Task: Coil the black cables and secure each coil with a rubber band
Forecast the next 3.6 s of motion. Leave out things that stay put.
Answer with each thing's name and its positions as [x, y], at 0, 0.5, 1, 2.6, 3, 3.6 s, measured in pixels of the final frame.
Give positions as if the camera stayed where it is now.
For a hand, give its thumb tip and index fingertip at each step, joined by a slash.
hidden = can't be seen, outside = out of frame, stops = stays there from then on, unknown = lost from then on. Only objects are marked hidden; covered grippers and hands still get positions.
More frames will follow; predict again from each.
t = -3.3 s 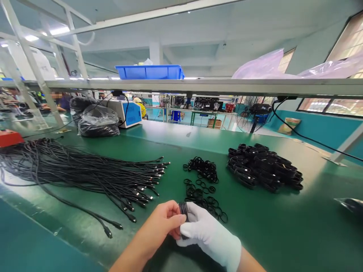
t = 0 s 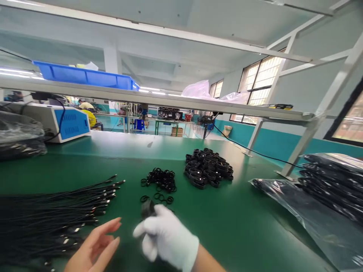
black cable coil: [148, 211] [213, 184] hidden hidden hidden hidden
right hand: [145, 219]/[145, 217] [212, 185]/[216, 182] [201, 182]/[205, 178] unknown

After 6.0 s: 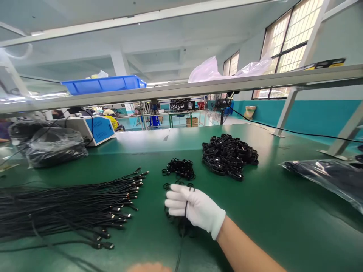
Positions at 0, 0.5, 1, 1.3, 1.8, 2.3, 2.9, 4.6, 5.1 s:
black cable: [184, 223] [180, 225] [175, 221] [174, 239] [169, 237] [175, 223] [170, 231] [169, 252] [166, 258]
right hand: [183, 190]/[175, 191] [180, 222]/[159, 215] [172, 217]/[164, 215] [174, 250]/[159, 251] [162, 234]/[153, 230] [178, 213]/[170, 212] [161, 227]/[155, 226] [172, 265]/[162, 271] unknown

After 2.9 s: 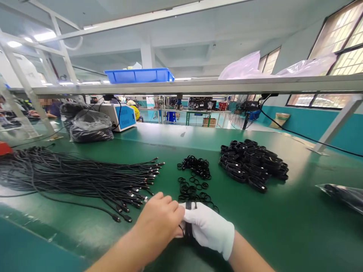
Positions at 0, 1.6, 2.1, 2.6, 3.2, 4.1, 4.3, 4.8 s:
black cable: [189, 219] [195, 236] [193, 240] [189, 245] [182, 229] [178, 223] [177, 227] [180, 222]
left hand: [181, 228]/[177, 221] [188, 234]/[187, 234] unknown
right hand: [180, 213]/[173, 211] [190, 249]/[178, 251] unknown

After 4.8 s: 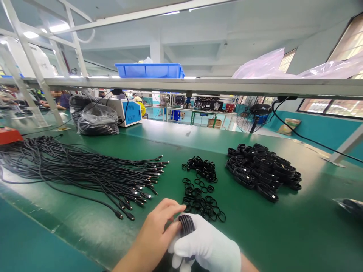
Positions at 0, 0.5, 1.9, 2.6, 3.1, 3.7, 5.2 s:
black cable: [187, 226] [187, 226] [187, 224] [187, 226] [187, 227] [187, 229] [199, 206]
left hand: [177, 220]/[189, 211] [175, 217]/[186, 208] [178, 218]/[183, 219] [177, 219]/[182, 220] [173, 223]/[182, 222] [175, 221]/[186, 222] [184, 210]/[180, 218]
right hand: [174, 252]/[168, 245] [179, 252]/[174, 240] [178, 255]/[177, 244] [178, 255]/[178, 245] [179, 258]/[178, 244] [176, 259]/[181, 251] [189, 213]/[192, 208]

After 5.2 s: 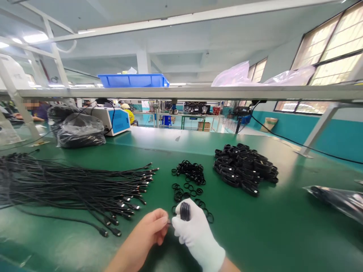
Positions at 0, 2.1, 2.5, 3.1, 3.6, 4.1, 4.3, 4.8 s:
black cable: [185, 212] [184, 227] [182, 223] [168, 228] [166, 220] [169, 223] [167, 224] [167, 227]
left hand: [170, 219]/[166, 228] [164, 239]/[169, 256] [176, 218]/[171, 216] [170, 212]/[172, 206] [170, 224]/[164, 226] [171, 228]/[165, 232] [159, 220]/[166, 213] [158, 218]/[168, 216]
right hand: [176, 221]/[179, 215] [181, 268]/[172, 225] [179, 248]/[170, 217] [178, 206]/[159, 218] [160, 243]/[159, 215] [161, 244]/[163, 224] [161, 245]/[159, 221] [161, 259]/[156, 222]

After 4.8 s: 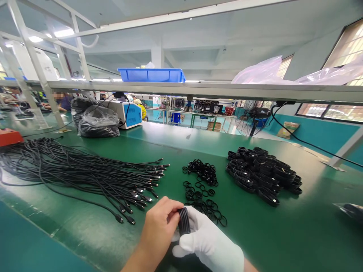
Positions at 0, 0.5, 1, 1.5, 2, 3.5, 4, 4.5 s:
black cable: [184, 222] [188, 219] [188, 227] [185, 215] [177, 219] [266, 157] hidden hidden
black cable: [75, 198] [75, 198] [75, 198] [75, 198] [75, 198] [75, 198] [75, 198] [62, 250]
left hand: [174, 211]/[184, 212] [175, 202]/[179, 199] [177, 214]/[185, 201] [178, 206]/[183, 199] [178, 205]/[181, 205] [178, 209]/[181, 213] [123, 216]/[130, 214] [145, 252]/[149, 258]
right hand: [179, 252]/[173, 215] [189, 233]/[180, 209] [195, 225]/[172, 226] [182, 227]/[177, 211] [176, 233]/[173, 226] [259, 156]/[259, 152] [181, 216]/[183, 203] [164, 265]/[147, 269]

